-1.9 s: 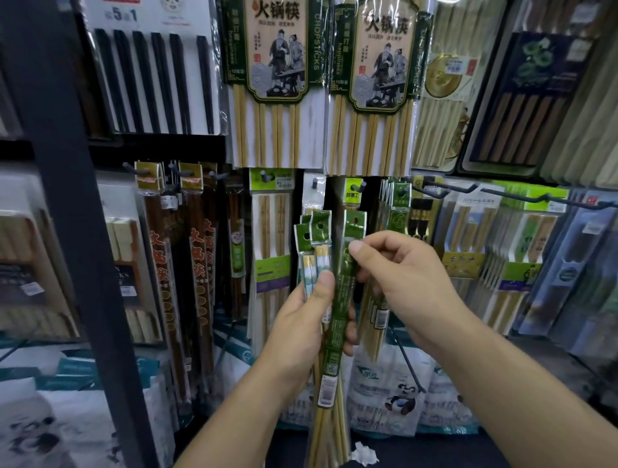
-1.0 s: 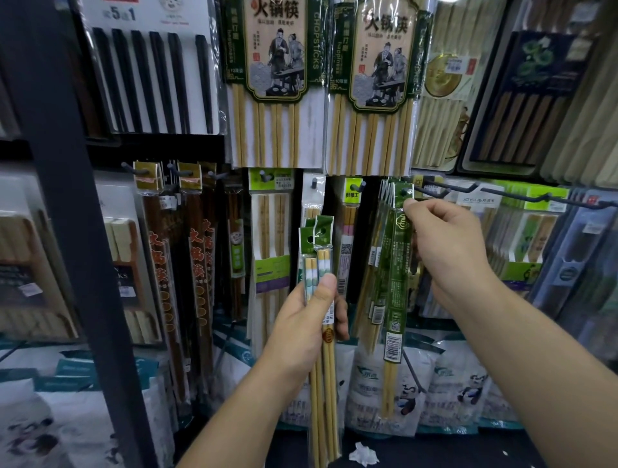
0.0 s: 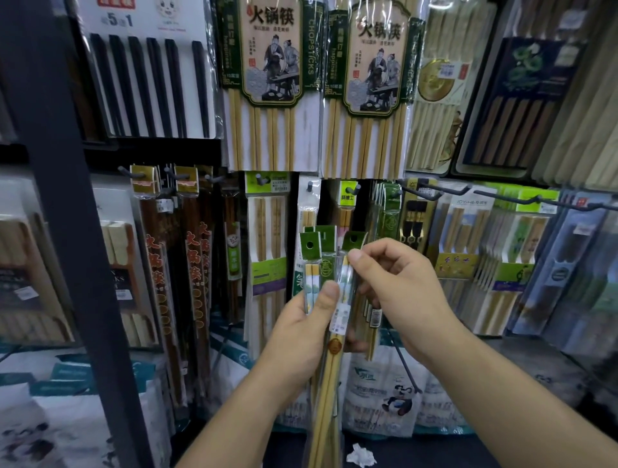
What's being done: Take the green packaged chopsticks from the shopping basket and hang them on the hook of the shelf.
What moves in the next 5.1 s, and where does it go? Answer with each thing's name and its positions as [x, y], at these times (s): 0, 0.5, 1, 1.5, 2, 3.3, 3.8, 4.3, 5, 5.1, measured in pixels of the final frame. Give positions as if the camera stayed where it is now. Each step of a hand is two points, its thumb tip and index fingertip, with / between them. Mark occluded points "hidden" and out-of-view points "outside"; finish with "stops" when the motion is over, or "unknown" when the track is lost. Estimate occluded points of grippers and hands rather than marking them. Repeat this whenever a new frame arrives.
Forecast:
green packaged chopsticks: [335, 345] [388, 297] [381, 283] [384, 272] hidden hidden hidden hidden hidden hidden
green packaged chopsticks: hidden [328, 345] [322, 339] [329, 344] [369, 314] [378, 269] [387, 243] hidden hidden hidden
green packaged chopsticks: hidden hidden hidden hidden [324, 348] [332, 341] [335, 338] [371, 303] [388, 288] [380, 279]
left hand: [341, 279]/[356, 297] [338, 284]/[344, 315] [339, 284]/[346, 313] [339, 286]/[343, 305] [332, 286]/[345, 300] [339, 293]/[346, 292] [337, 290]/[351, 289] [329, 290]/[336, 290] [331, 289]/[340, 293] [332, 290]/[340, 294]
right hand: [350, 253]/[352, 264] [401, 201]/[398, 215] [401, 201]/[394, 225] [342, 259]/[339, 262] [376, 224]/[370, 237] [404, 205]/[402, 228] [345, 255]/[350, 275] [394, 210]/[386, 221] [398, 200]/[391, 224] [394, 204]/[392, 225]

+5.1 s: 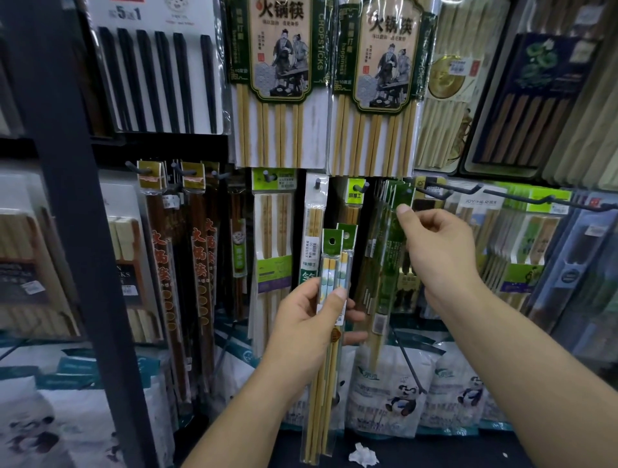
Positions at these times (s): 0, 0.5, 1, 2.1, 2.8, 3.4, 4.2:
green packaged chopsticks: [336, 335] [343, 337] [387, 291] [389, 275] hidden hidden hidden
green packaged chopsticks: [321, 345] [328, 345] [323, 333] [331, 338] [388, 309] [399, 287] [390, 268]
left hand: [339, 289]/[347, 292] [349, 292]/[361, 289] [342, 292]/[355, 288] [340, 287]/[359, 277] [394, 269]/[401, 257] [411, 247]/[405, 255] [407, 234]/[385, 229]
right hand: [403, 202]/[400, 224] [350, 246]/[350, 267] [410, 196]/[400, 225] [412, 209]/[412, 228] [406, 213]/[401, 220] [419, 189]/[415, 204] [402, 264]/[404, 238]

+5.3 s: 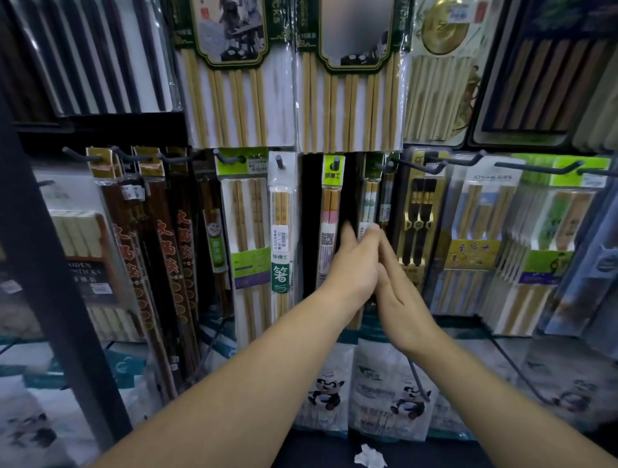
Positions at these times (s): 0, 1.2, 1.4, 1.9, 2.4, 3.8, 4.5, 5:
left hand: [373, 222]/[347, 215] outside outside outside outside outside outside outside
right hand: [375, 259]/[380, 228] outside outside outside outside outside outside outside

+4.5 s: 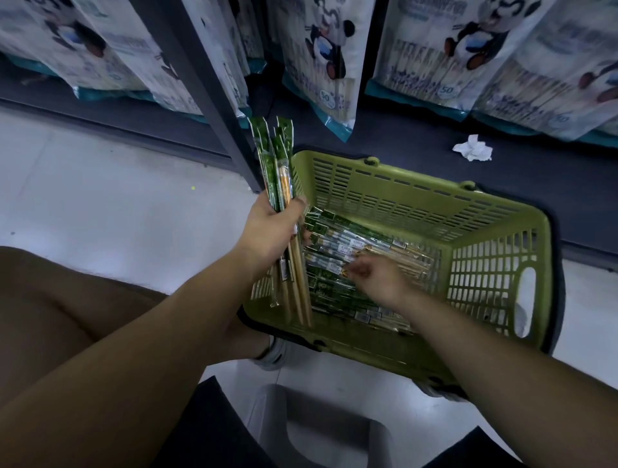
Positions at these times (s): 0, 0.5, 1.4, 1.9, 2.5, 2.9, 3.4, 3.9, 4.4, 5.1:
green packaged chopsticks: hidden hidden [383, 245] [488, 164] hidden hidden hidden hidden hidden hidden
bunch of green packaged chopsticks: [283, 222] [281, 221] [320, 222] [437, 123] hidden hidden hidden hidden hidden hidden
left hand: [302, 196]/[296, 198] [301, 196]/[295, 198] [345, 187]/[331, 178] [513, 86]/[495, 47] unknown
right hand: [350, 277]/[346, 271] [351, 318]/[350, 302] [376, 234]/[374, 237] [474, 141]/[506, 186] unknown

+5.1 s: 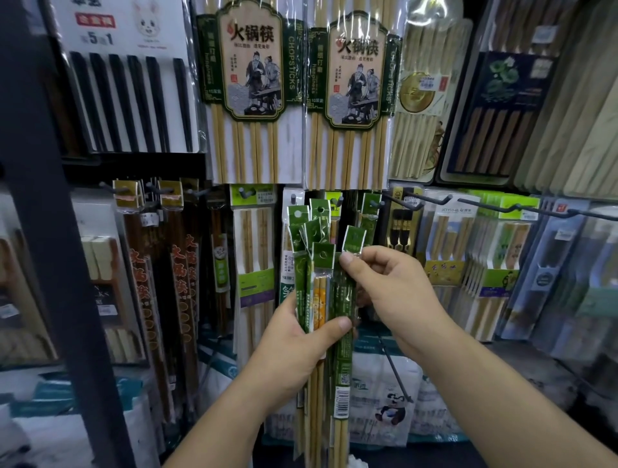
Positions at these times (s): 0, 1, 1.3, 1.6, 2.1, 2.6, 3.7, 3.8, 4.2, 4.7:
green packaged chopsticks: [344, 343] [370, 303] [373, 297] [374, 295] [355, 271] [355, 271] [355, 271] [355, 271] hidden hidden
green packaged chopsticks: hidden [330, 366] [329, 365] [330, 363] [329, 359] [336, 338] [370, 284] [368, 283] [359, 270] [357, 275]
bunch of green packaged chopsticks: [311, 338] [306, 338] [306, 333] [307, 331] [306, 331] [302, 324] [307, 327] [308, 326] [308, 326] [307, 331]
left hand: [343, 320]/[332, 296] [337, 312]/[323, 296] [335, 311]/[322, 297] [336, 311]/[322, 295] [335, 310]/[324, 294] [328, 303]/[320, 287] [331, 306]/[318, 291] [332, 307]/[315, 290] [333, 307]/[323, 295] [339, 310]/[326, 291]
right hand: [343, 253]/[345, 269] [381, 209]/[374, 233] [382, 209]/[372, 228] [378, 210]/[369, 230] [361, 238]/[354, 254] [358, 242]/[348, 255] [388, 205]/[380, 225] [385, 207]/[378, 227] [376, 214]/[372, 230] [334, 251]/[332, 259]

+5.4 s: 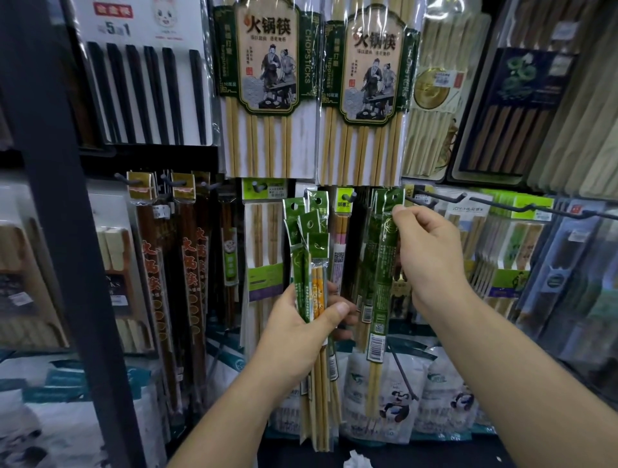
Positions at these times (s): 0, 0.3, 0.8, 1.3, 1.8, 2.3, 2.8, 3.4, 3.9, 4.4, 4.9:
green packaged chopsticks: [382, 299] [385, 300] [385, 277] [371, 268] [371, 268] [371, 268] [371, 268] hidden hidden hidden hidden
green packaged chopsticks: hidden hidden [331, 309] [342, 311] [344, 312] [397, 304] [391, 298] [372, 276] hidden hidden hidden
green packaged chopsticks: hidden hidden hidden hidden hidden [326, 301] [327, 302] [336, 309] [360, 297] [375, 292] [372, 270]
left hand: [341, 304]/[334, 291] [340, 305]/[334, 291] [343, 303]/[343, 285] [341, 306]/[348, 298] [341, 304]/[341, 284] [329, 295]/[320, 280] [331, 298]/[329, 294] [345, 299]/[324, 288] [328, 302]/[335, 294] [331, 302]/[336, 294] [332, 286]/[321, 279]
right hand: [399, 206]/[388, 228] [399, 207]/[405, 241] [389, 206]/[386, 236] [360, 225]/[349, 229] [345, 241]/[345, 235] [398, 206]/[392, 233] [396, 212]/[395, 244] [370, 224]/[358, 239] [396, 211]/[384, 233] [398, 204]/[399, 239] [393, 208]/[390, 240]

